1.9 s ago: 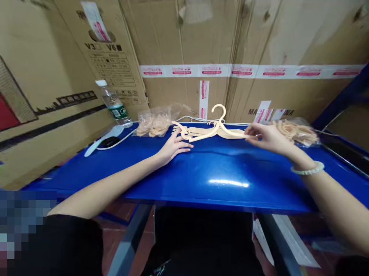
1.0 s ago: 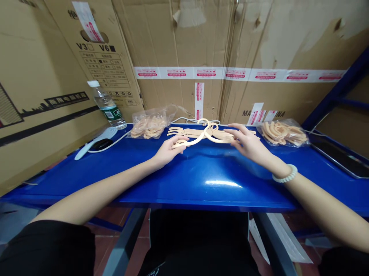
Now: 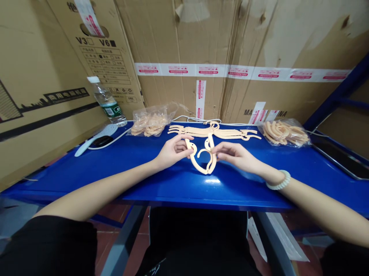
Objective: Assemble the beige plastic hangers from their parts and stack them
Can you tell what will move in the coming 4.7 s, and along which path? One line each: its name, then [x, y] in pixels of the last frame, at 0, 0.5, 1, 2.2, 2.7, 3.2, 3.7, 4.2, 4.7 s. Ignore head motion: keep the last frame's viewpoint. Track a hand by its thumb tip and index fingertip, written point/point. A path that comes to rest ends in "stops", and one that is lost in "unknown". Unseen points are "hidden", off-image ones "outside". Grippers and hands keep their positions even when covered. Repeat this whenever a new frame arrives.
beige folding plastic hanger: [204, 159] [204, 154] [202, 157] [204, 153] stops
left hand: [195, 152]/[193, 140] [196, 157]/[194, 146] [194, 156]/[198, 145] [194, 161]/[202, 152] [193, 161]/[201, 151] [193, 160]/[201, 151] [190, 153]/[195, 146] stops
right hand: [217, 156]/[212, 153] [214, 162]/[204, 150] [214, 168]/[203, 157] [217, 163]/[209, 152] [217, 165]/[210, 150] [217, 165]/[209, 151] [246, 133]/[241, 130] [239, 140]/[234, 134] [238, 143]/[237, 143]

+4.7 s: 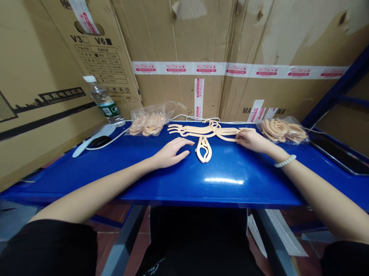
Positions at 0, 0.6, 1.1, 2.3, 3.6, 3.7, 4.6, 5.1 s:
beige folding plastic hanger: [215, 133] [225, 120] [223, 124] [206, 129] [205, 149] [205, 150] [204, 157] [207, 148]
left hand: [189, 151]/[194, 145] [188, 147]/[192, 141] [186, 143]/[182, 125] [189, 142]/[190, 139] [194, 151]/[192, 139] [194, 153]/[196, 138] [196, 164]/[204, 142] [197, 165]/[202, 140]
right hand: [237, 141]/[236, 141] [250, 131]/[255, 130] [241, 140]/[242, 138] [237, 137]/[227, 129] [216, 156]/[207, 144] [216, 155]/[207, 144] [216, 164]/[205, 154] [216, 156]/[208, 144]

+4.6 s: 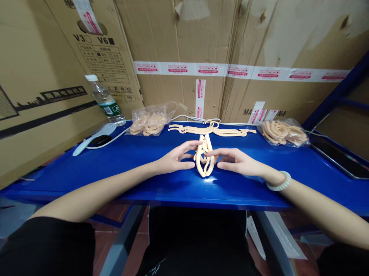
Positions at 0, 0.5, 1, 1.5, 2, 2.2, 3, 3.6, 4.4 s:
beige folding plastic hanger: [205, 159] [208, 149] [207, 150] [205, 152] [205, 151] [206, 150] stops
left hand: [196, 165]/[204, 143] [197, 166]/[203, 141] [197, 169]/[203, 146] [195, 167]/[202, 146] [195, 166]/[205, 147] [195, 167]/[205, 156] [197, 172]/[204, 165] [197, 171]/[205, 162] [189, 149]/[188, 144]
right hand: [216, 166]/[205, 155] [217, 157]/[208, 145] [215, 156]/[205, 145] [215, 157]/[206, 144] [213, 154]/[206, 142] [216, 151]/[209, 141] [215, 153]/[209, 147] [213, 157]/[206, 146] [232, 141]/[229, 132]

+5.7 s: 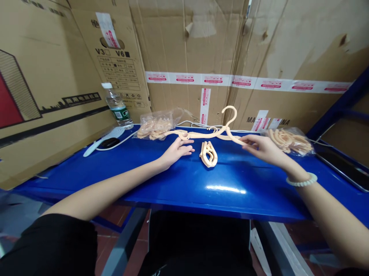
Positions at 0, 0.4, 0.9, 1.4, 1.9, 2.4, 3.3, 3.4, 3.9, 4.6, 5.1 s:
beige folding plastic hanger: [225, 129] [214, 136] [213, 140] [213, 140] [213, 138] [216, 167] [211, 165] [211, 163] [211, 166] [209, 165] [209, 161]
left hand: [192, 147]/[190, 136] [197, 155]/[197, 143] [195, 148]/[197, 147] [195, 148]/[196, 146] [195, 147]/[193, 144] [199, 155]/[196, 148] [200, 166]/[205, 154] [200, 165]/[205, 152] [201, 167]/[206, 154] [199, 163]/[206, 152] [199, 161]/[205, 149]
right hand: [243, 146]/[238, 142] [237, 148]/[231, 146] [247, 142]/[240, 141] [247, 141]/[238, 137] [243, 141]/[238, 137] [234, 148]/[240, 142] [222, 165]/[211, 158] [222, 165]/[212, 157] [221, 167]/[212, 162] [215, 179]/[208, 156] [217, 185]/[209, 183]

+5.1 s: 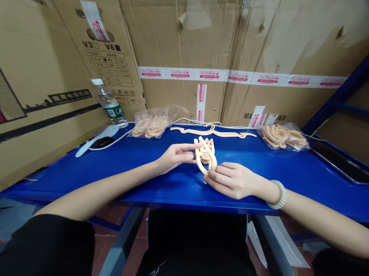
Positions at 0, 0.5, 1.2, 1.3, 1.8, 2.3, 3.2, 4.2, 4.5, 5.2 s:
beige folding plastic hanger: [205, 156] [205, 156] [205, 156] [205, 156] [199, 151] [196, 149] [195, 146] stops
beige folding plastic hanger: [206, 150] [206, 150] [206, 150] [206, 150] [199, 147] [197, 146] [203, 141] [205, 147] [205, 149] [205, 156]
beige folding plastic hanger: [206, 158] [212, 151] [223, 150] [220, 150] [213, 147] stops
left hand: [195, 158]/[202, 146] [195, 157]/[201, 139] [195, 163]/[201, 146] [196, 165]/[201, 146] [197, 161]/[199, 143] [195, 156]/[200, 147] [196, 152]/[199, 145] [199, 160]/[201, 145] [197, 157]/[200, 145] [199, 164]/[202, 154]
right hand: [214, 181]/[206, 180] [226, 171]/[213, 165] [226, 160]/[224, 162] [224, 161]/[223, 162] [213, 157]/[215, 159] [213, 157]/[206, 156] [215, 155]/[211, 138] [213, 162]/[208, 148] [214, 161]/[209, 149] [213, 164]/[205, 154]

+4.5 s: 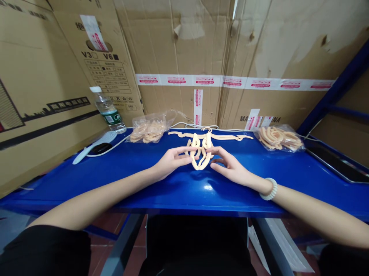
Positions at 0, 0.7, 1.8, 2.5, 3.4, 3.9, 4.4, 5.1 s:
beige folding plastic hanger: [190, 150] [190, 150] [193, 151] [190, 166] [192, 167] [193, 150] stops
beige folding plastic hanger: [201, 153] [201, 159] [231, 147] [231, 149] [231, 149] [230, 150] [220, 150] [221, 150]
left hand: [194, 160]/[197, 148] [196, 168]/[199, 158] [192, 165]/[196, 152] [182, 179]/[184, 174] [188, 181]/[189, 172] [189, 158]/[195, 149] [190, 158]/[195, 151] [190, 161]/[197, 153]
right hand: [211, 164]/[206, 152] [210, 167]/[202, 157] [226, 145]/[224, 144] [206, 173]/[196, 168] [208, 162]/[201, 159] [230, 160]/[225, 149] [223, 159]/[219, 157] [228, 138]/[228, 139]

